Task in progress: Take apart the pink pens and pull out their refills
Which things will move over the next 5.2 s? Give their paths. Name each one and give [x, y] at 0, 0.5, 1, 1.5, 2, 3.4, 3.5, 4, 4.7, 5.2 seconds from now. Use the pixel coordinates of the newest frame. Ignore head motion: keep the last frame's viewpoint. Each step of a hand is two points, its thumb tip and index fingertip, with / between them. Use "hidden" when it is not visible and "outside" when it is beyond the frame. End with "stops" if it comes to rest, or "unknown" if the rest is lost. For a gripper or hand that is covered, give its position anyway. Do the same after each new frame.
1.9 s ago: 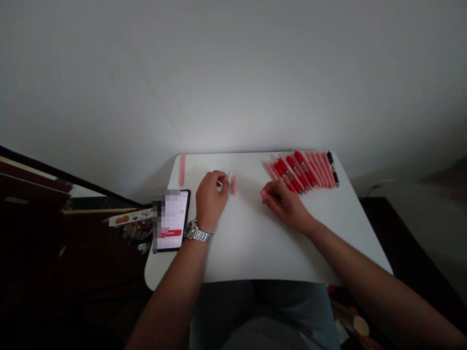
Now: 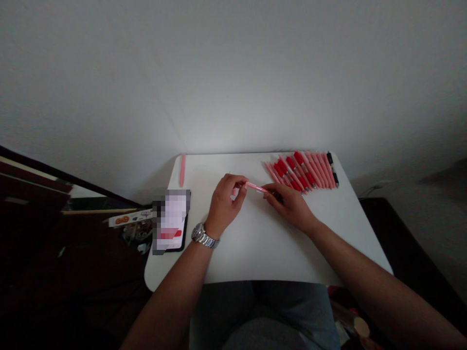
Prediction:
left hand: [245, 186]/[247, 183] [248, 189]/[251, 181] [250, 191]/[252, 188] [251, 193]/[253, 189] [247, 194]/[252, 189] [246, 194]/[249, 192] [246, 194]/[248, 192] [244, 192]/[243, 191] [244, 193]/[246, 191] [239, 191]/[242, 188]
right hand: [265, 196]/[262, 191] [267, 193]/[263, 191] [269, 192]/[265, 188] [271, 190]/[270, 189] stops

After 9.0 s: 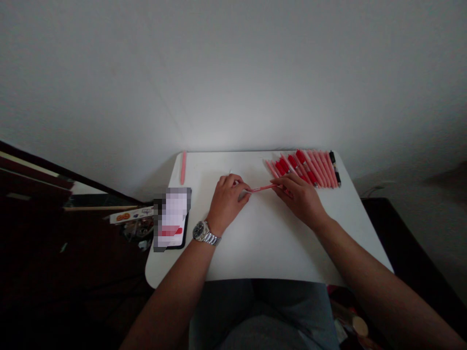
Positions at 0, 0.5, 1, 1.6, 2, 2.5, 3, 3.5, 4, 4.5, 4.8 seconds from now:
left hand: [249, 194]/[252, 190] [249, 193]/[251, 192] [246, 192]/[246, 192] [247, 191]/[248, 186] [247, 191]/[249, 185] [242, 189]/[244, 183] [251, 189]/[252, 182] [250, 190]/[252, 187] [251, 189]/[252, 186] stops

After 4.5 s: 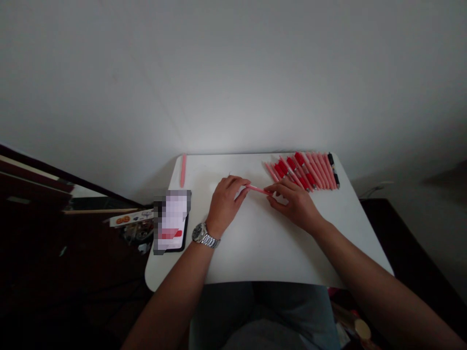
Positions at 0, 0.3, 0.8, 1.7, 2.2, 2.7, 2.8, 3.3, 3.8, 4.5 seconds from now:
left hand: [248, 190]/[251, 185] [247, 189]/[250, 185] [248, 190]/[250, 190] [249, 193]/[253, 191] [251, 197]/[262, 191] [252, 195]/[261, 191] [252, 195]/[260, 192] [225, 183]/[228, 180] [231, 186]/[230, 186] [239, 189]/[235, 188]
right hand: [271, 197]/[265, 192] [270, 195]/[269, 192] [266, 195]/[266, 193] [265, 197]/[261, 194] [262, 202]/[257, 199] stops

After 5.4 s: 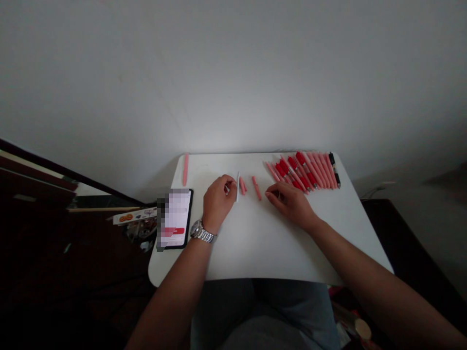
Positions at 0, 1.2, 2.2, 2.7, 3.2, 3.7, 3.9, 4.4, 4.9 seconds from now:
pink pen barrel: [257, 189] [257, 189] [257, 188] [259, 183] [259, 187] [262, 190] [263, 190] [269, 186] [268, 184]
left hand: [234, 184]/[236, 185] [234, 183]/[237, 184] [236, 183]/[238, 185] [237, 182]/[239, 184] [247, 183]/[247, 179] [251, 186]/[250, 183] [253, 188]/[253, 184] [245, 185]/[245, 178] [247, 188]/[246, 180]
right hand: [268, 195]/[268, 197] [267, 193]/[267, 195] [262, 193]/[266, 195] [266, 190]/[269, 190] [266, 192]/[267, 192] [265, 194]/[263, 190] [266, 193]/[264, 191] [274, 191]/[272, 188] [272, 188]/[271, 186]

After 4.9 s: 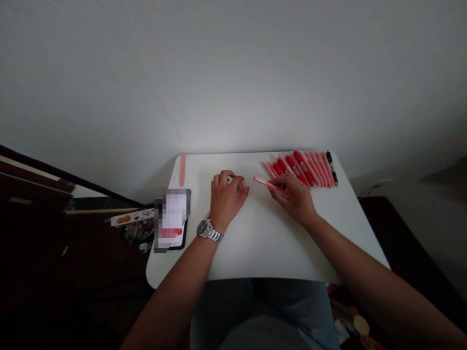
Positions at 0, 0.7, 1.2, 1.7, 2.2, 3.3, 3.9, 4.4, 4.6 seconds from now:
small pink pen tip: hidden hidden [240, 182] [240, 181] [242, 182] [244, 182] [249, 184] stops

